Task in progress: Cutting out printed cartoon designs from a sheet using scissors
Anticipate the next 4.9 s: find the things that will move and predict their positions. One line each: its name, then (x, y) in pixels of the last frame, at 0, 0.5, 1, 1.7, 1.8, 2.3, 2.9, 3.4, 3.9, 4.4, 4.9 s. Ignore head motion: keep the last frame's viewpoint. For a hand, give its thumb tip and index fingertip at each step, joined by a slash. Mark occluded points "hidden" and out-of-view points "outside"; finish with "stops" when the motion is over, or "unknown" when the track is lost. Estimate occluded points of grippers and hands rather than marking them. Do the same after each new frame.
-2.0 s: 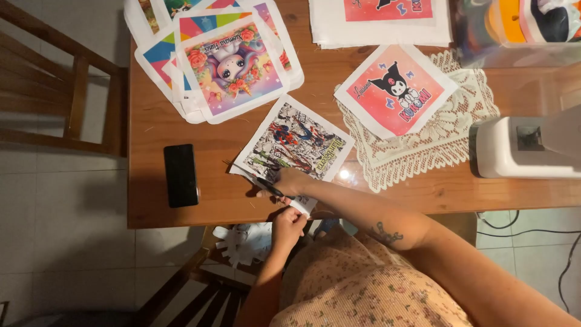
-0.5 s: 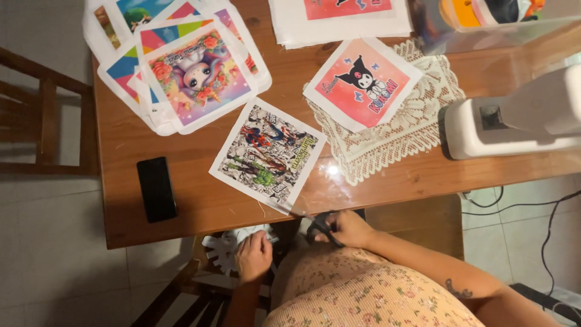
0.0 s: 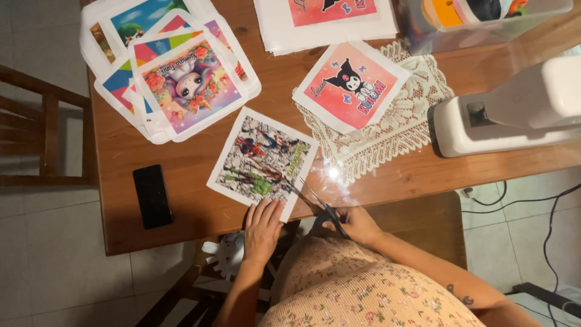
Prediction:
black-handled scissors: (321, 208) (326, 199) (299, 192) (298, 192) (298, 193) (303, 192) (303, 192) (302, 192) (303, 192) (296, 180) (312, 198)
superhero comic print fabric: (263, 163) (270, 172) (265, 178) (265, 177) (266, 177) (268, 179) (271, 179) (275, 181) (278, 182) (277, 182) (274, 228)
left hand: (282, 222)/(282, 201) (276, 207)/(272, 202) (271, 199)/(274, 198) (272, 197)/(270, 196) (273, 197)/(271, 197) (272, 199)/(270, 196) (275, 197)/(274, 194) (278, 198)/(275, 195) (280, 198)/(277, 195) (288, 195)/(286, 187) (253, 247)/(245, 243)
right hand: (321, 228)/(339, 229) (324, 222)/(339, 214) (306, 213)/(320, 198) (303, 212)/(318, 199) (305, 209)/(319, 197) (314, 208)/(328, 197) (312, 212)/(327, 199) (314, 211)/(329, 199) (316, 206)/(330, 195) (291, 204)/(304, 199) (313, 220)/(317, 219)

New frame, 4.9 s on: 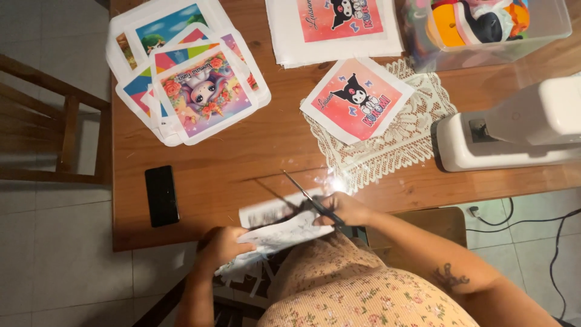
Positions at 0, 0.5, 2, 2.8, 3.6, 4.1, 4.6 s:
black-handled scissors: (315, 203) (329, 191) (317, 203) (320, 204) (316, 203) (310, 180) (348, 156)
superhero comic print fabric: (277, 232) (279, 207) (284, 223) (271, 223) (274, 226) (278, 224) (295, 199)
left hand: (255, 249)/(248, 245) (260, 191)/(261, 187) (289, 205)/(290, 203) (283, 205)/(282, 203) (291, 212)/(289, 207) (298, 203)/(297, 201) (265, 213)/(263, 212)
right hand: (315, 225)/(319, 224) (323, 213)/(334, 210) (322, 223)/(343, 209) (325, 223)/(346, 209) (324, 217)/(345, 207) (303, 206)/(310, 202) (332, 179)/(346, 181)

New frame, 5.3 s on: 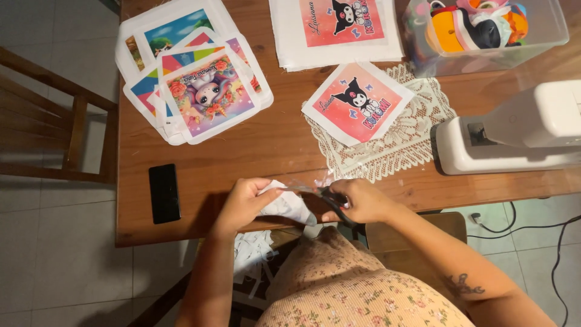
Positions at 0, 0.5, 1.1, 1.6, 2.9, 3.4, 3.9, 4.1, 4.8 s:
black-handled scissors: (323, 194) (314, 199) (319, 200) (318, 202) (317, 195) (342, 162) (330, 189) (316, 196) (314, 200)
superhero comic print fabric: (286, 205) (294, 216) (291, 221) (283, 216) (287, 223) (299, 205) (289, 202) (288, 214) (288, 220)
left hand: (280, 192)/(284, 190) (289, 199)/(294, 198) (286, 205)/(290, 203) (280, 203)/(280, 201) (297, 212)/(295, 210) (274, 220)/(270, 220) (276, 194)/(278, 192) (287, 201)/(292, 197) (288, 207)/(289, 207)
right hand: (325, 220)/(336, 205) (317, 222)/(333, 207) (325, 218)/(347, 206) (325, 221)/(347, 208) (315, 219)/(331, 212) (329, 183)/(338, 183) (331, 208)/(337, 194) (320, 221)/(330, 202) (317, 222)/(333, 206)

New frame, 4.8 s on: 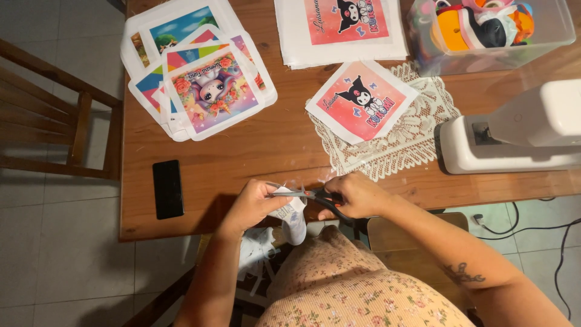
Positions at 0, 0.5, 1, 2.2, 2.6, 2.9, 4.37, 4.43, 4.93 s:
black-handled scissors: (317, 196) (321, 197) (324, 197) (316, 200) (320, 185) (314, 188) (247, 202) (246, 201) (256, 202)
superhero comic print fabric: (290, 215) (289, 225) (280, 216) (282, 228) (271, 241) (253, 248) (224, 223) (223, 223) (159, 279)
left hand: (291, 202)/(291, 202) (289, 208)/(290, 207) (282, 198)/(284, 195) (292, 213)/(289, 211) (267, 225)/(265, 230) (239, 227)/(239, 224) (197, 191)/(195, 192) (195, 194)/(193, 195) (124, 256)/(121, 256)
right hand: (319, 218)/(335, 202) (327, 215)/(348, 201) (329, 215)/(351, 203) (325, 219)/(345, 204) (320, 206)/(339, 196) (314, 204)/(328, 200) (240, 216)/(242, 220) (239, 216)/(240, 220) (251, 222)/(254, 221)

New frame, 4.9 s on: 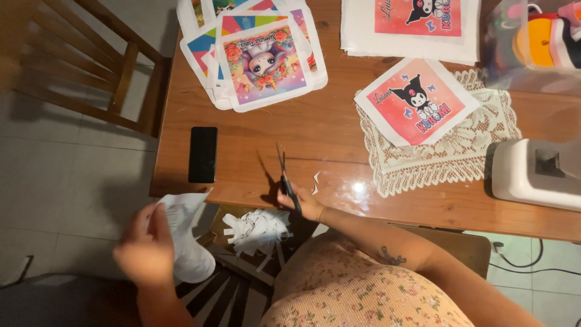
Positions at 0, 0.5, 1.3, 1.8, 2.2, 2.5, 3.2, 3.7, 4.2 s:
black-handled scissors: (286, 182) (311, 186) (320, 207) (356, 218) (366, 207) (367, 212) (397, 130) (406, 121) (419, 137)
superhero comic print fabric: (186, 236) (189, 258) (189, 110) (249, 68) (286, 77) (285, 78) (264, 57) stops
pink Kuromi print fabric square: (417, 102) (417, 102) (417, 102) (417, 102) (417, 102) (417, 102) (429, 75) (422, 81) (372, 129)
left hand: (158, 208)/(155, 207) (140, 255)/(139, 252) (147, 63)/(144, 65) (287, 61)/(294, 59) (267, 69)/(273, 44) (260, 57)/(254, 36) (321, 95)/(327, 83) (370, 190)/(381, 164) (358, 190)/(356, 168)
right hand: (278, 200)/(279, 200) (297, 196)/(293, 181) (314, 227)/(311, 220) (342, 231)/(339, 230) (350, 220)/(348, 219) (356, 216)/(357, 215) (402, 141)/(407, 128) (398, 132)/(404, 123) (413, 147)/(422, 140)

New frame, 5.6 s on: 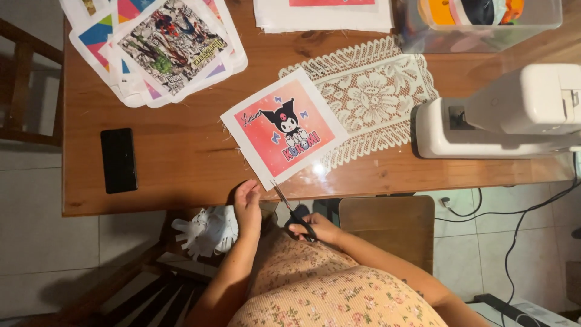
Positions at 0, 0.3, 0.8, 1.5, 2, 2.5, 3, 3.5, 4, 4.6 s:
black-handled scissors: (292, 214) (287, 214) (285, 213) (284, 213) (282, 209) (280, 205) (278, 204) (276, 202) (274, 201) (270, 196)
left hand: (257, 191)/(252, 180) (255, 188)/(256, 188) (267, 186)/(264, 188) (267, 188)/(263, 189) (267, 190)/(265, 190) (266, 193)/(267, 194) (268, 197)/(268, 198) (267, 199)/(269, 199) stops
right hand: (290, 228)/(297, 235) (279, 228)/(291, 234) (276, 228)/(290, 236) (274, 229)/(291, 238) (273, 225)/(290, 233) (272, 222)/(289, 231) (271, 222)/(288, 229) (269, 221)/(285, 228) (275, 220)/(281, 225) (270, 214)/(275, 219)

